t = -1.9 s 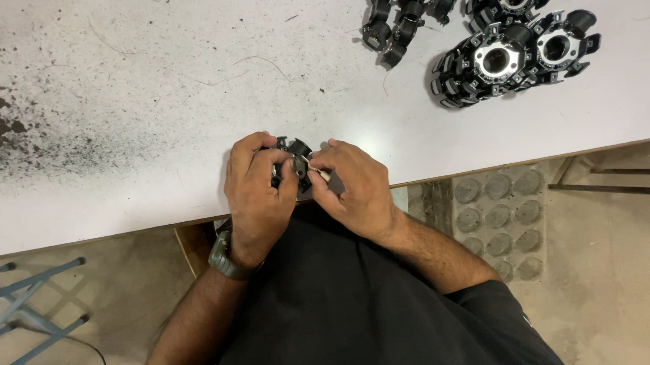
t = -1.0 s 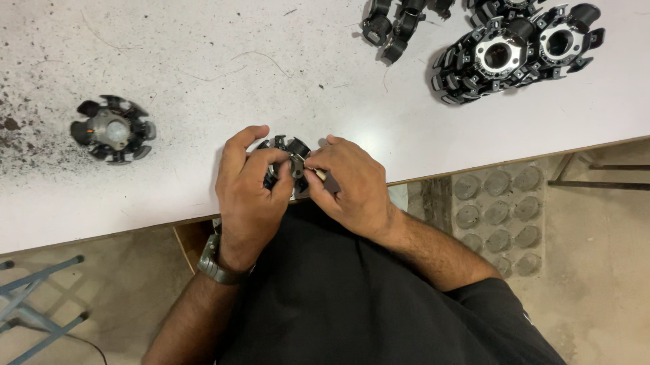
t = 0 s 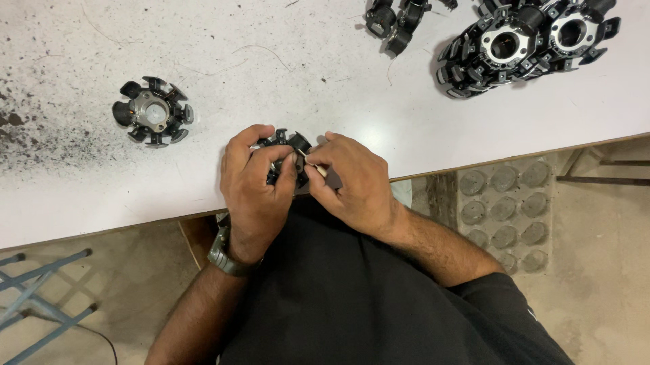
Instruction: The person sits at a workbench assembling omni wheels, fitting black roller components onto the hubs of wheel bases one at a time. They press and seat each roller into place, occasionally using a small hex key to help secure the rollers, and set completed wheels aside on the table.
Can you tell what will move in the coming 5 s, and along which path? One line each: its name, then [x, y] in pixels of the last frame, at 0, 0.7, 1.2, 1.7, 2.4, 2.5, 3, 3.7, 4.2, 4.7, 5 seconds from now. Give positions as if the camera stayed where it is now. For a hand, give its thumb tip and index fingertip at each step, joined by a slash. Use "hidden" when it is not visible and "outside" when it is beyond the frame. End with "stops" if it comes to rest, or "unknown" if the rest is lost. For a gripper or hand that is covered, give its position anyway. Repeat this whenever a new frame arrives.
small blade tool with cream handle: [322, 170] [320, 174] [324, 173] [322, 176] [324, 174] [326, 176] [344, 162] [329, 158] [327, 167] stops
left hand: [292, 157]/[286, 151] [286, 162]/[282, 156] [289, 165]/[281, 151] [294, 163]/[289, 158] [301, 161]/[295, 157] [299, 160]/[295, 157] [260, 161]/[251, 156] [282, 154]/[278, 137] [284, 152]/[281, 139] [279, 162]/[280, 149] [281, 159]/[281, 148]
right hand: [307, 168]/[313, 159] [306, 173]/[312, 163] [310, 172]/[317, 163] [309, 172]/[313, 164] [312, 167]/[314, 160] [311, 167]/[313, 162] [330, 157]/[338, 148] [315, 158]/[319, 151] [312, 167]/[315, 157] stops

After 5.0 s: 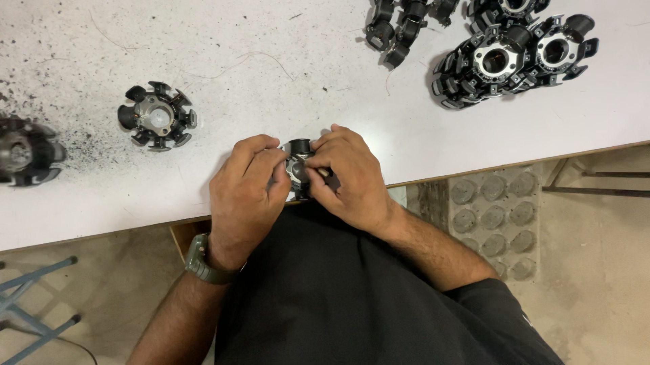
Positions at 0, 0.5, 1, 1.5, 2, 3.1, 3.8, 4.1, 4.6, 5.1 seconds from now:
small blade tool with cream handle: [324, 172] [320, 179] [336, 150] [352, 121] [317, 171] [313, 179] [313, 174] [312, 179] [322, 161] [312, 166]
black spoked wheel with silver hub: [297, 170] [297, 169] [312, 148] [349, 77] stops
black spoked wheel with silver hub: [157, 117] [157, 117] [157, 117] [267, 164] [277, 170] [279, 170] [282, 168] [281, 169] stops
left hand: [280, 165]/[281, 154] [279, 173]/[279, 164] [249, 153]/[233, 141] [265, 187]/[268, 119] [285, 173]/[273, 154] [280, 170]/[273, 166] [283, 170]/[278, 167] [282, 169]/[278, 166] [253, 165]/[238, 159] [267, 167]/[257, 156]
right hand: [307, 172]/[310, 162] [305, 178]/[308, 170] [324, 146]/[324, 137] [345, 122]/[350, 115] [308, 174]/[310, 163] [298, 176]/[302, 168] [301, 174]/[302, 165] [297, 173]/[299, 166] [312, 164]/[317, 155] [301, 168]/[305, 160]

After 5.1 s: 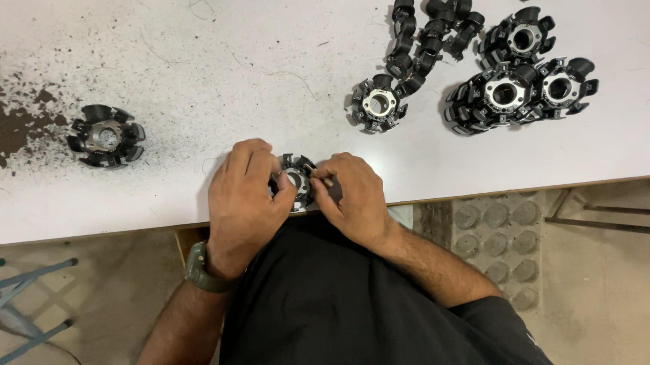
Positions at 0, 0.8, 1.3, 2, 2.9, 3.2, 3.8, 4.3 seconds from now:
small blade tool with cream handle: [326, 180] [326, 184] [323, 189] [338, 193] [396, 141] [330, 181] [332, 181] [326, 186]
black spoked wheel with silver hub: [292, 182] [298, 184] [299, 185] [314, 182] [391, 128] stops
black spoked wheel with silver hub: [106, 137] [106, 137] [106, 137] [106, 137] [298, 178] stops
left hand: [283, 178]/[275, 167] [284, 175]/[285, 163] [281, 181]/[280, 178] [293, 192]/[285, 177] [313, 218]/[292, 149] [295, 179]/[286, 177] [298, 177]/[294, 164] [297, 182]/[296, 174]
right hand: [316, 182]/[321, 174] [315, 184]/[317, 175] [310, 188]/[312, 180] [325, 186]/[324, 175] [389, 138]/[398, 133] [322, 181]/[325, 172] [322, 181]/[325, 170] [317, 187]/[319, 175]

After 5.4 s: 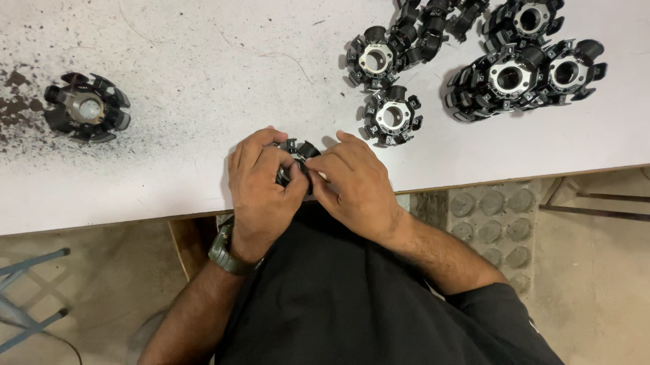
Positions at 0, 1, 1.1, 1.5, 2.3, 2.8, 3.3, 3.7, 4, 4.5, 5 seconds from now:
small blade tool with cream handle: [321, 174] [331, 165] [331, 166] [331, 166] [331, 165] [329, 163] [324, 174] [323, 184] [364, 172] [426, 154] [446, 146]
black spoked wheel with silver hub: [393, 116] [393, 116] [393, 116] [393, 116] [393, 116] [393, 116] [393, 116] [393, 116] [393, 116] [393, 116] [394, 138]
black spoked wheel with silver hub: [295, 166] [299, 169] [300, 170] [300, 169] [301, 169] [302, 169] [304, 170] [305, 174] [307, 174] [321, 169] [396, 124]
left hand: [295, 167]/[289, 164] [294, 163]/[283, 152] [291, 164]/[280, 155] [284, 157]/[281, 145] [292, 154]/[292, 143] [292, 158]/[294, 148] [284, 162]/[287, 154] [285, 169]/[285, 167] [287, 174]/[287, 171] [346, 191]/[323, 125] [390, 164]/[407, 102]
right hand: [314, 172]/[314, 164] [318, 165]/[321, 159] [318, 165]/[323, 157] [318, 165]/[325, 158] [318, 165]/[323, 158] [317, 165]/[321, 155] [309, 175]/[314, 165] [311, 181]/[314, 172] [312, 179]/[311, 171] [425, 161]/[443, 157] [444, 157]/[461, 153]

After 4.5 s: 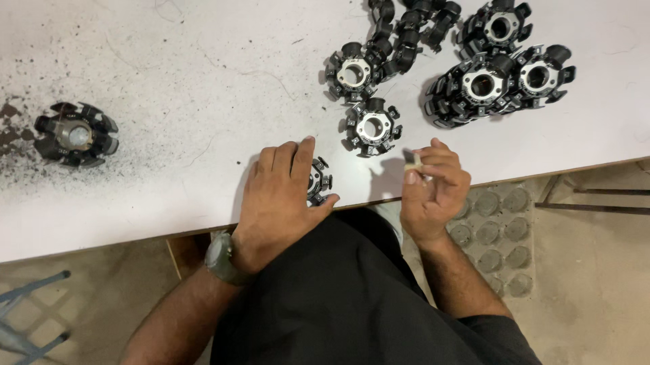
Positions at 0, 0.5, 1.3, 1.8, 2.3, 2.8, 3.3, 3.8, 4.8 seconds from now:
small blade tool with cream handle: [412, 161] [432, 152] [474, 149] [532, 120] [540, 125] [477, 102] [418, 122] [368, 158] [328, 197]
black spoked wheel with silver hub: [352, 72] [352, 72] [387, 144] [495, 85] [561, 27] stops
black spoked wheel with silver hub: [373, 127] [379, 148] [388, 137] [501, 79] [577, 19] stops
black spoked wheel with silver hub: [308, 181] [380, 134] [396, 129] [508, 69] [595, 10] stops
black spoked wheel with silver hub: [76, 135] [76, 135] [76, 135] [76, 135] [76, 135] [76, 135] [274, 102] [315, 102] [315, 102]
black spoked wheel with silver hub: hidden hidden hidden hidden hidden hidden [269, 161] [292, 177] [295, 185]
left hand: [336, 201]/[310, 138] [379, 172]/[390, 111] [396, 162]/[404, 99] [487, 116]/[521, 48] [400, 172]/[403, 125] [135, 132]/[26, 97] [280, 194]/[292, 114] [305, 208]/[302, 123] [295, 189]/[293, 178]
right hand: [412, 167]/[428, 163] [431, 163]/[447, 159] [470, 163]/[486, 158] [531, 133]/[538, 127] [532, 135]/[552, 131] [475, 112]/[493, 101] [416, 131]/[430, 117] [366, 169]/[379, 151] [317, 197]/[320, 186]

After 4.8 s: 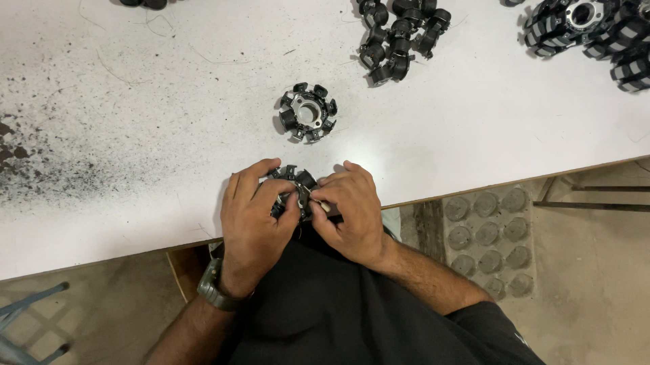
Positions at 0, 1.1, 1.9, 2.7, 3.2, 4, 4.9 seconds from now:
small blade tool with cream handle: [324, 205] [322, 204] [328, 204] [326, 207] [331, 204] [329, 188] [331, 199]
left hand: [291, 197]/[289, 187] [294, 192]/[290, 191] [298, 192]/[292, 190] [298, 194]/[294, 192] [280, 181]/[273, 181] [287, 181]/[284, 169] [288, 198]/[287, 191]
right hand: [313, 205]/[316, 194] [312, 201]/[312, 192] [316, 204]/[319, 195] [316, 204]/[318, 196] [319, 201]/[323, 192] [315, 186]/[319, 179] [314, 193]/[317, 187]

